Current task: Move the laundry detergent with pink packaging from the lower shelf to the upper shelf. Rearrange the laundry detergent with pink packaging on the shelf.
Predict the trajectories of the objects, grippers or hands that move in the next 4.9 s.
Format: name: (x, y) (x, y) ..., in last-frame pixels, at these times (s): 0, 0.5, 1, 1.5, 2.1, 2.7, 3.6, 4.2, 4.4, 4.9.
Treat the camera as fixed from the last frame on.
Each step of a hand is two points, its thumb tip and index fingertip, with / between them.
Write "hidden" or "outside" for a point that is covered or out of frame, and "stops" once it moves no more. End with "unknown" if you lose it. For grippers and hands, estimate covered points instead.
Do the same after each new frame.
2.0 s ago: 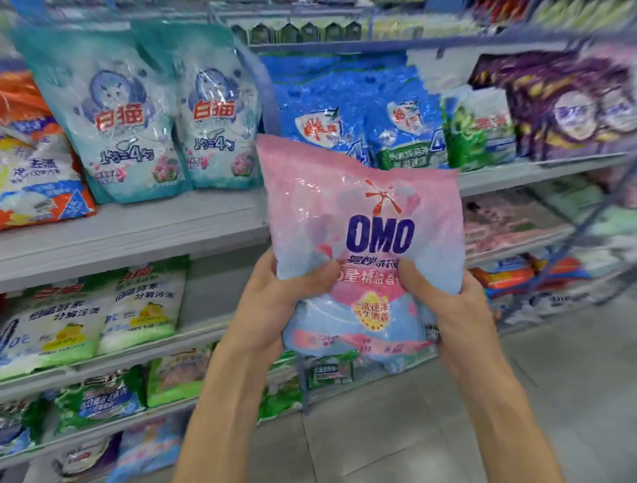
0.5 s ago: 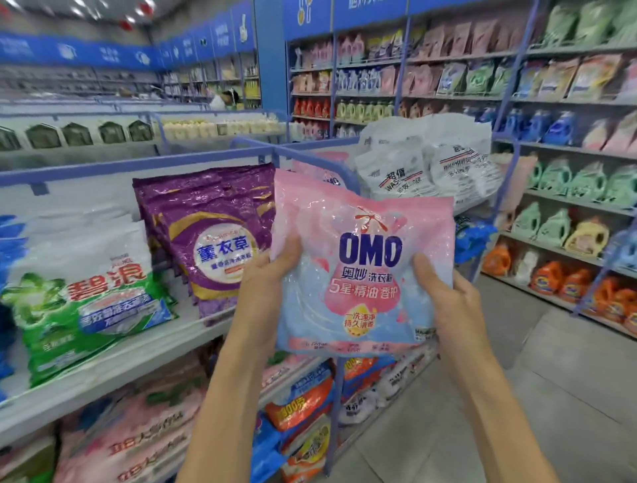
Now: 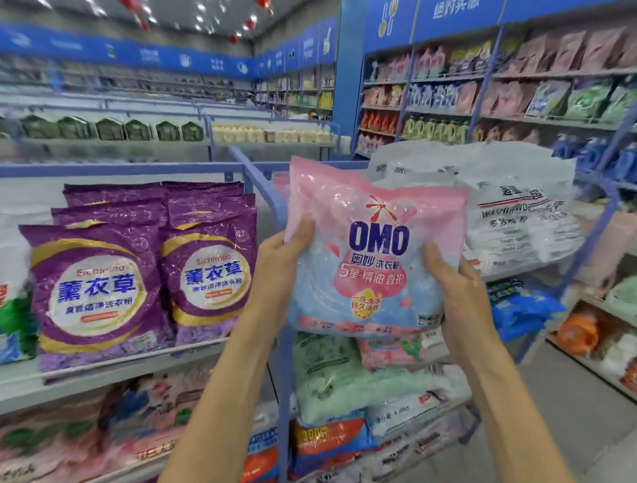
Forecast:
pink and blue OMO detergent bag: (373, 254) (360, 230) (328, 230) (327, 231) (322, 228) (318, 224) stops
pink rose-print soap powder pouch: (398, 351) (398, 351) (398, 351) (398, 351) (398, 351) (398, 351) (398, 351) (387, 333) (394, 350) (408, 390)
left hand: (314, 221)/(327, 235) (328, 208)/(330, 221) (293, 197)/(301, 209) (315, 210)/(295, 216) (328, 255)/(297, 232) (333, 277)/(305, 257) (383, 344)/(356, 338) (378, 327)/(367, 329) (384, 359)/(375, 353) (386, 377)/(385, 386)
right hand: (423, 247)/(414, 246) (386, 223)/(387, 215) (358, 183)/(349, 194) (353, 249)/(366, 222) (345, 262)/(357, 231) (370, 273)/(371, 254) (416, 342)/(424, 343) (406, 352)/(406, 350) (425, 340)/(411, 347) (434, 394)/(416, 385)

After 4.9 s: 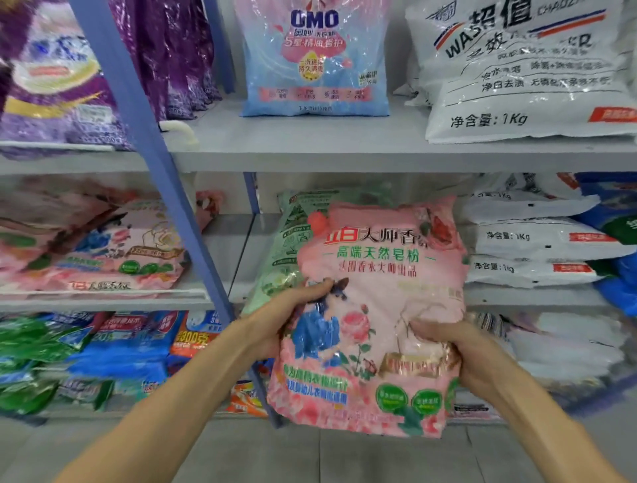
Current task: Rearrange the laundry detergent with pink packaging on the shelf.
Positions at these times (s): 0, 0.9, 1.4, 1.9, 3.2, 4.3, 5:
pink rose-print soap powder pouch: (373, 319) (26, 369) (56, 290) (117, 221) (122, 223) (144, 223) (127, 231)
left hand: (338, 287)/(343, 302) outside outside (78, 200)/(79, 209) (77, 250)/(80, 221) (65, 210)/(65, 220) outside/(9, 225)
right hand: (405, 335)/(398, 318) (71, 283)/(90, 292) (117, 220)/(125, 230) (149, 181)/(156, 188) (164, 240)/(186, 246) (162, 212)/(183, 215) (50, 259)/(52, 249)

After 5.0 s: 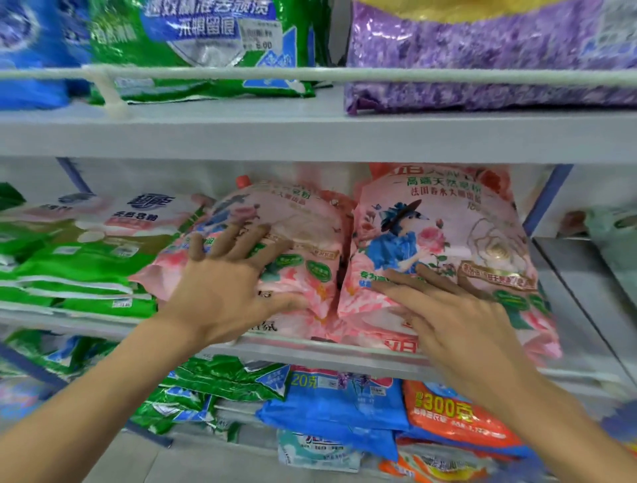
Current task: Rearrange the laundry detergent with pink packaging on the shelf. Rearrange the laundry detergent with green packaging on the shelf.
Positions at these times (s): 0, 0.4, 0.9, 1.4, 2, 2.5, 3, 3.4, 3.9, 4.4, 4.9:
left hand: (310, 297)/(292, 241) (305, 306)/(291, 251) (188, 379)/(167, 294) unknown
right hand: (402, 306)/(375, 286) (385, 311)/(373, 281) (427, 397)/(412, 328) unknown

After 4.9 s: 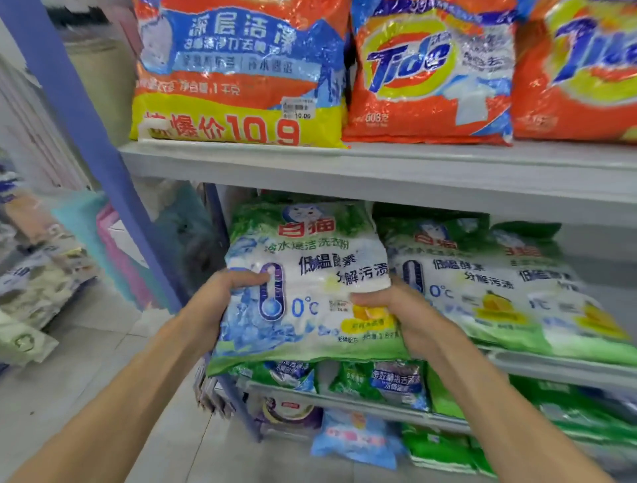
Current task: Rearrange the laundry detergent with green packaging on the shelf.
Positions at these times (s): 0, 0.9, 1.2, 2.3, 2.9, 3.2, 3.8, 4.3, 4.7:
green and white 0°C detergent bag: (309, 286) (496, 278) (494, 275) (493, 285) (493, 285) (493, 285) (493, 285) hidden hidden
left hand: (273, 284)/(277, 287) (476, 250)/(468, 256) (501, 272)/(459, 256) (484, 330)/(461, 277) outside outside unknown
right hand: (343, 295)/(354, 274) (558, 262)/(548, 274) (558, 265)/(561, 272) (567, 345)/(572, 312) outside unknown

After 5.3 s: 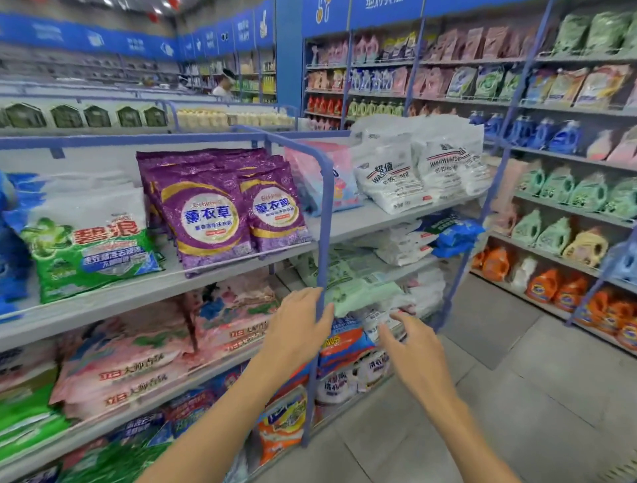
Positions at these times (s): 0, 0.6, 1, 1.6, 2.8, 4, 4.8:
light green panda detergent bag: (350, 281) (350, 281) (350, 281) (344, 280) (346, 271) (353, 287) (342, 292)
left hand: (333, 302)/(321, 285) (369, 261)/(355, 254) (369, 261)/(352, 258) (347, 284)/(326, 282) (352, 259)/(352, 254) (354, 310)/(341, 302) (316, 258)/(305, 264)
right hand: (382, 322)/(390, 314) (401, 256)/(402, 252) (396, 259)/(392, 257) (369, 270)/(372, 271) (368, 272)/(367, 279) (371, 256)/(368, 270) (356, 252)/(356, 253)

